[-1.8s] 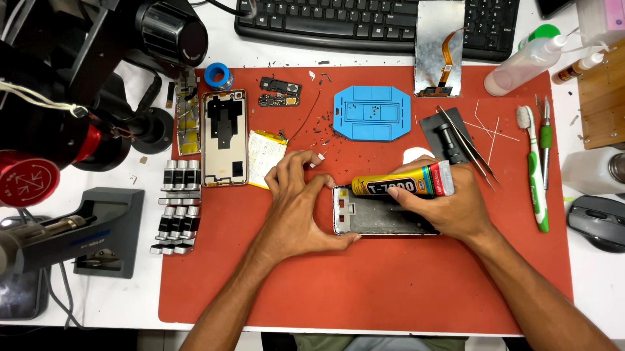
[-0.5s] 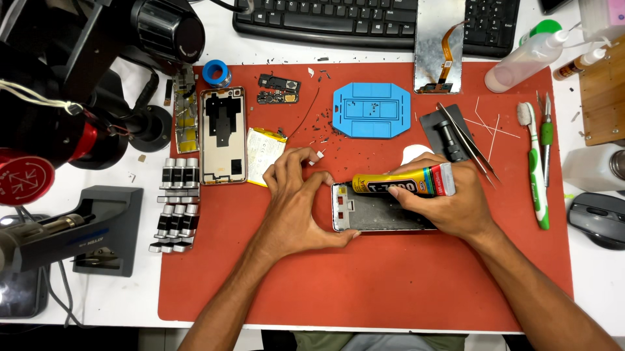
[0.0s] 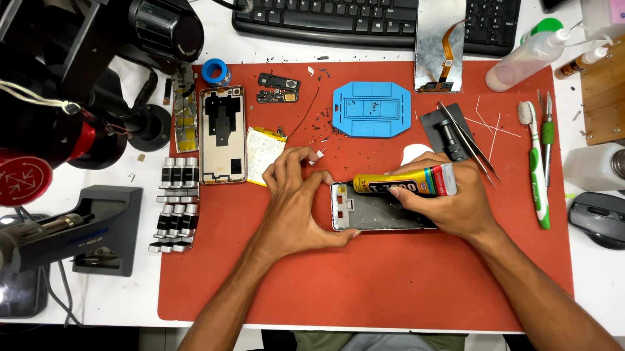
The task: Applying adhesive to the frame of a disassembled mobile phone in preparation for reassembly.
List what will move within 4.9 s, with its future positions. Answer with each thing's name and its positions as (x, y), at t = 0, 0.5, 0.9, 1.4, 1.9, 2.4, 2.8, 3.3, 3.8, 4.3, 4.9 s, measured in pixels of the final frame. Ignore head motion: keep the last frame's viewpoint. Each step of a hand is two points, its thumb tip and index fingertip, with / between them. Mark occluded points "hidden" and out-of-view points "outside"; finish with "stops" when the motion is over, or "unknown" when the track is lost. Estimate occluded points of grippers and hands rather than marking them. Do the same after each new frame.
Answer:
yellow T-7000 glue tube: (404, 182) (404, 180) (405, 181) (404, 180) (406, 180) (408, 180) (410, 180) (412, 180) (414, 179) stops
right hand: (393, 190)/(393, 178) (394, 190)/(395, 179) (394, 188)/(396, 177) (393, 189)/(395, 179) (397, 188)/(397, 178) (401, 188)/(403, 177) (403, 188)/(403, 178) (405, 190)/(406, 178) (407, 188)/(408, 176) stops

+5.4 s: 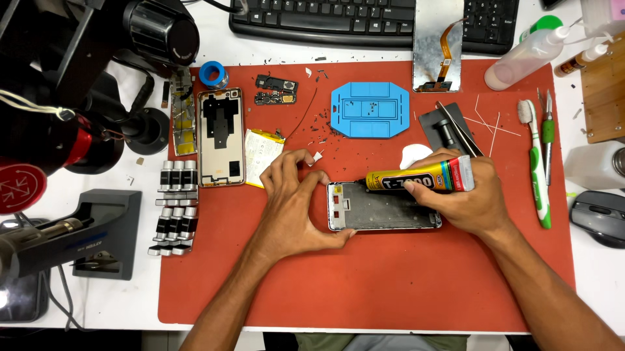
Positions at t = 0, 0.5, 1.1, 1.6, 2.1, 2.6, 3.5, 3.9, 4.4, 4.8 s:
yellow T-7000 glue tube: (419, 177) (420, 178) (421, 177) (423, 177) (424, 177) (427, 177) (429, 174) stops
right hand: (408, 186)/(411, 173) (409, 186)/(412, 173) (411, 185)/(413, 173) (411, 184)/(414, 172) (415, 184)/(416, 172) (417, 185)/(419, 173) (417, 180)/(422, 171) stops

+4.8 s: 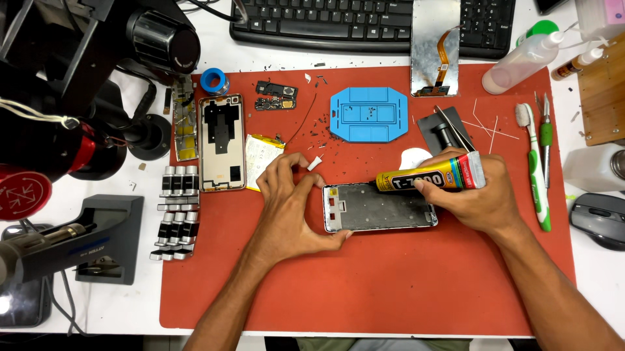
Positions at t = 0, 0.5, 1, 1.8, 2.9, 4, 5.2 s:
yellow T-7000 glue tube: (430, 175) (429, 176) (431, 175) (435, 173) (440, 172) (445, 170) (452, 167)
right hand: (416, 182)/(423, 174) (417, 181)/(421, 174) (418, 181)/(424, 173) (421, 180)/(425, 170) (426, 178)/(430, 167) (431, 176)/(436, 166) (437, 173)/(442, 162)

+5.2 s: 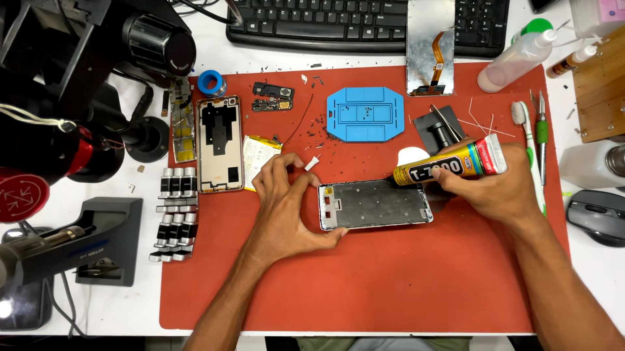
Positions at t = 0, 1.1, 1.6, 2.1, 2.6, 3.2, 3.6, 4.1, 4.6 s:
right hand: (435, 172)/(439, 160) (436, 168)/(441, 154) (436, 167)/(441, 155) (436, 168)/(440, 157) (438, 166)/(442, 155) (440, 166)/(445, 154) stops

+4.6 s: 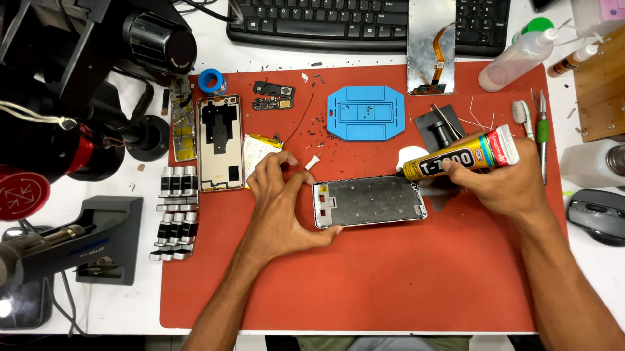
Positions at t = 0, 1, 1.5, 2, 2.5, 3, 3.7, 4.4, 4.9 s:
yellow T-7000 glue tube: (460, 158) (467, 155) (469, 153) (473, 153) (475, 152) (478, 152) (489, 141) (462, 138) (458, 134)
left hand: (340, 231)/(312, 187) (340, 232)/(311, 187) (340, 232)/(311, 187) (339, 232)/(312, 187) (339, 231)/(312, 186) (339, 232)/(312, 186) (337, 235)/(311, 185) (310, 172)/(300, 158) (310, 166)/(305, 162)
right hand: (445, 162)/(447, 152) (453, 160)/(455, 149) (456, 158)/(458, 150) (461, 157)/(460, 148) (462, 157)/(463, 146) (461, 157)/(466, 145) (477, 143)/(487, 138) (466, 134)/(443, 142) (428, 150)/(432, 135)

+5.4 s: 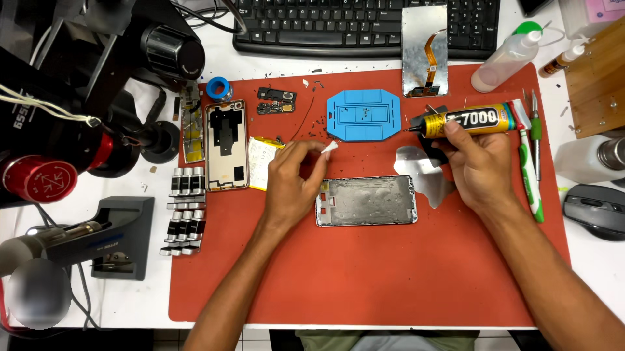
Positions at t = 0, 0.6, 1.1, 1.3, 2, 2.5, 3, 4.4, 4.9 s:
yellow T-7000 glue tube: (473, 120) (465, 131) (465, 131) (457, 137) (447, 140) (447, 141) (445, 140) (451, 140) (446, 145)
small white glue cap with pin: (330, 147) (355, 140) (365, 154) (373, 158) (377, 162) stops
left hand: (327, 154)/(325, 150) (354, 147)/(353, 139) (363, 158)/(368, 148) (366, 162)/(375, 151) unknown
right hand: (449, 123)/(448, 118) (429, 142)/(438, 143) (441, 136)/(440, 129) (446, 138)/(436, 130) (439, 140)/(424, 135) (436, 140)/(423, 136) (434, 141)/(422, 136) (429, 147)/(427, 133) (421, 154)/(422, 137)

